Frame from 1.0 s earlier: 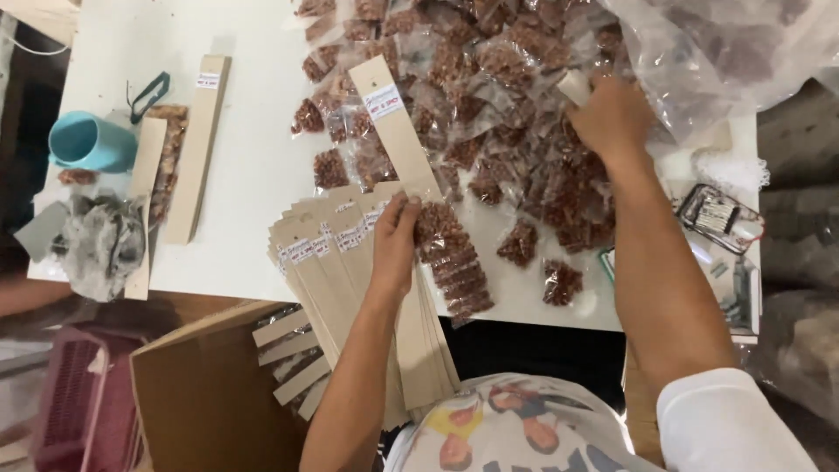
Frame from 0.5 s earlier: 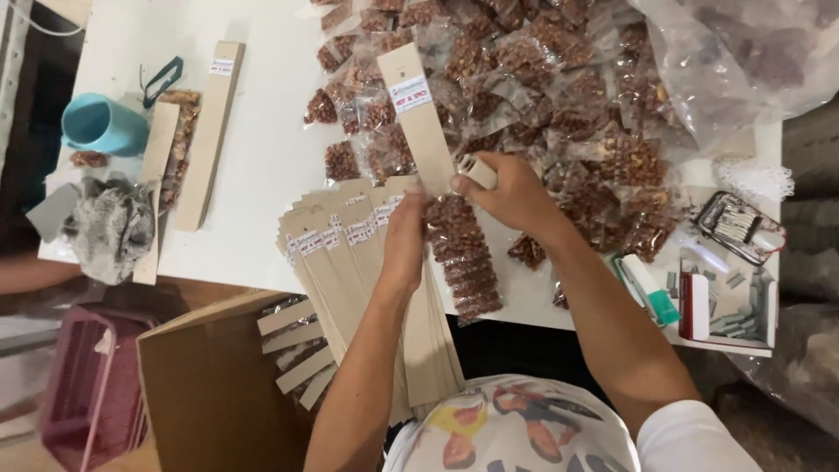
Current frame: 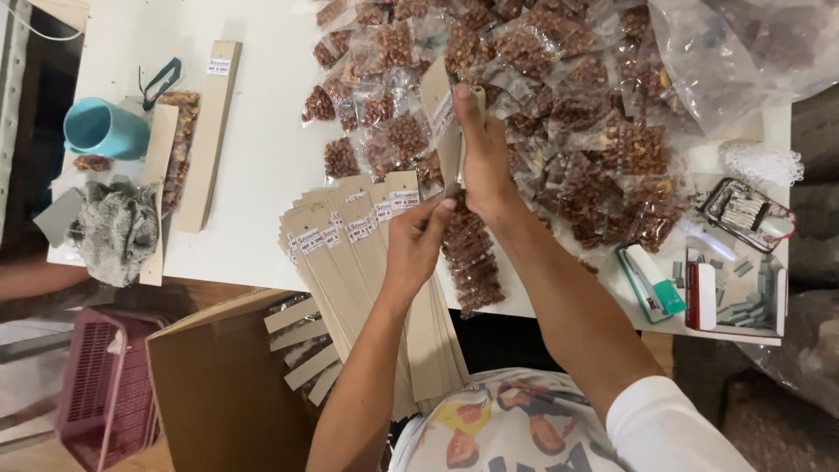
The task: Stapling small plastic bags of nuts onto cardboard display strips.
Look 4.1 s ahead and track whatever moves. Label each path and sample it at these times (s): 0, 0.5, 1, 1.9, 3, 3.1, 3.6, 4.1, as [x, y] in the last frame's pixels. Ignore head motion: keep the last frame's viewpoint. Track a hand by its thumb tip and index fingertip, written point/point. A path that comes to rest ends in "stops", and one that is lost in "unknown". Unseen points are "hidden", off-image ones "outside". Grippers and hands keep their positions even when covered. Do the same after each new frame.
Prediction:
beige stapler: [472, 125] [513, 264] [515, 255] [516, 87] [464, 118] [500, 108] [441, 111] [426, 94]
cardboard strip with nut bags: [456, 197] [391, 203] [399, 204] [399, 195] [424, 197] [415, 194] [421, 190] [421, 204]
left hand: [451, 203]/[454, 232] [368, 183]/[364, 179] [377, 194]/[375, 182] [379, 186]/[380, 176] [409, 176]/[430, 192] [396, 168]/[389, 165] [369, 134]/[392, 145] [402, 179]/[420, 195]
right hand: [459, 97]/[445, 150] [492, 235]/[479, 267] [492, 260]/[488, 243] [518, 94]/[528, 76] [449, 136]/[463, 92] [513, 120]/[519, 100] [421, 132]/[429, 125] [410, 62]/[396, 107]

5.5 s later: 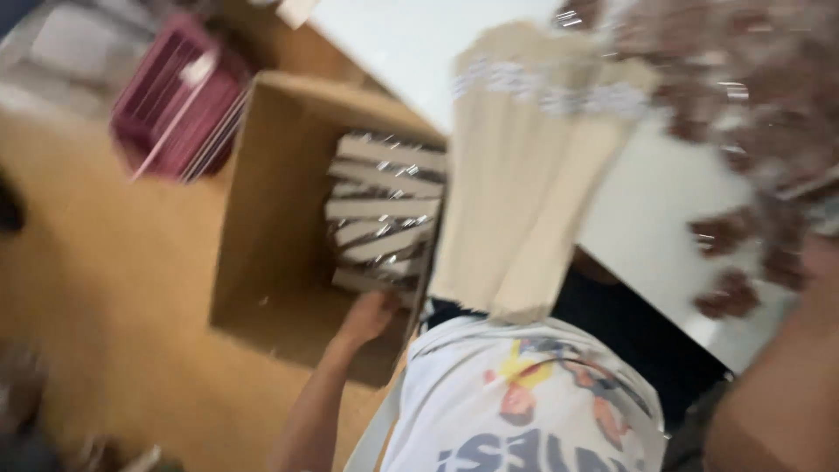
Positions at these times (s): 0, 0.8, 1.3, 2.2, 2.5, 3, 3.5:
beige stapler: hidden outside outside [784, 291] [645, 275] [738, 190] outside
labelled cardboard strip: hidden [570, 203] [543, 151] [672, 5] outside outside outside
small bag of nuts: [721, 232] [721, 232] [721, 232] [721, 232] [721, 232] [678, 216] [743, 207]
left hand: [397, 302]/[404, 295] [536, 286]/[527, 234] [501, 250]/[491, 239] [601, 180]/[597, 156] [618, 162]/[617, 125] [714, 167]/[708, 168] [758, 153]/[732, 177]
right hand: outside/[832, 154] outside outside [744, 271]/[751, 266] [656, 276]/[678, 256] [712, 192]/[748, 165] [809, 169]/outside

